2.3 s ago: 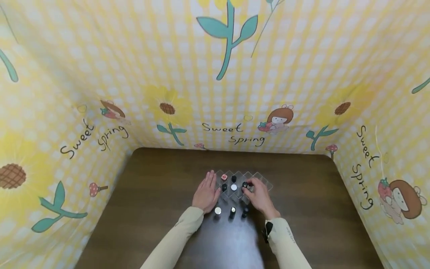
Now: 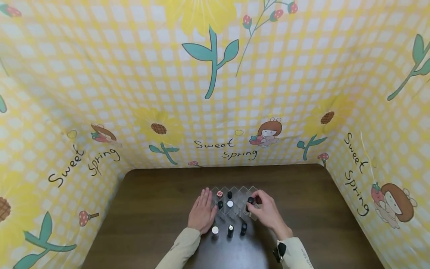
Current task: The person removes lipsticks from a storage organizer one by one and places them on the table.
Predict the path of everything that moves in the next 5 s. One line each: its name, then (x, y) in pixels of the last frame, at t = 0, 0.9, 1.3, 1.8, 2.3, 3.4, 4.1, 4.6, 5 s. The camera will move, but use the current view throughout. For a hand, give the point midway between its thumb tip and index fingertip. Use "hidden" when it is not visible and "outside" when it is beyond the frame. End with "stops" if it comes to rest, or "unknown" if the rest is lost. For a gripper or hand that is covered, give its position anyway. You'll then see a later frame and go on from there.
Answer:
black lipstick: (250, 202) (256, 207) (258, 210) (258, 212) (259, 218) (258, 221) (257, 224) stops
right hand: (242, 201) (248, 206) (250, 209) (251, 212) (251, 217) (250, 221) stops

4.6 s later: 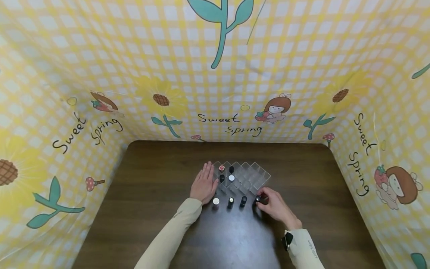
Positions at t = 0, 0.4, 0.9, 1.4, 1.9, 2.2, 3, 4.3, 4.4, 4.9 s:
right hand: (249, 199) (249, 197) (251, 190) (250, 179) (239, 176) (231, 176) (224, 178) stops

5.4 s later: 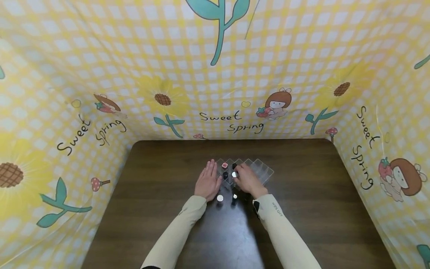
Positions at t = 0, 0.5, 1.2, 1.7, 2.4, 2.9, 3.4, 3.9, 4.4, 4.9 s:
white-topped lipstick: (234, 175) (235, 175) (234, 175) (234, 174) (233, 174) (234, 175) (234, 174) (234, 172) (236, 170) (243, 167)
right hand: (227, 174) (227, 175) (225, 174) (225, 173) (224, 173) (226, 174) (226, 174) (225, 172) (227, 169) (233, 167)

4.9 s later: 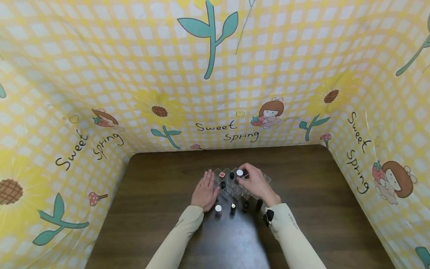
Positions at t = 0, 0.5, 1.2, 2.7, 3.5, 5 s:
white-topped lipstick: (240, 174) (253, 174) (270, 182) (264, 220) (261, 225) (262, 225)
right hand: (230, 174) (244, 174) (260, 183) (255, 221) (253, 224) (256, 208)

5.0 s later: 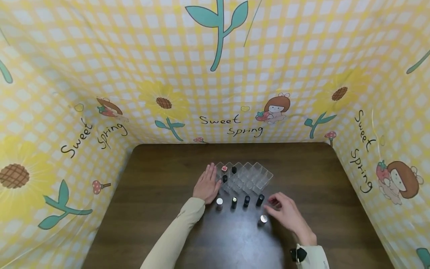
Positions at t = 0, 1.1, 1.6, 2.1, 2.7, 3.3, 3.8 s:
right hand: (257, 203) (242, 170) (231, 166) (228, 167) (226, 169) stops

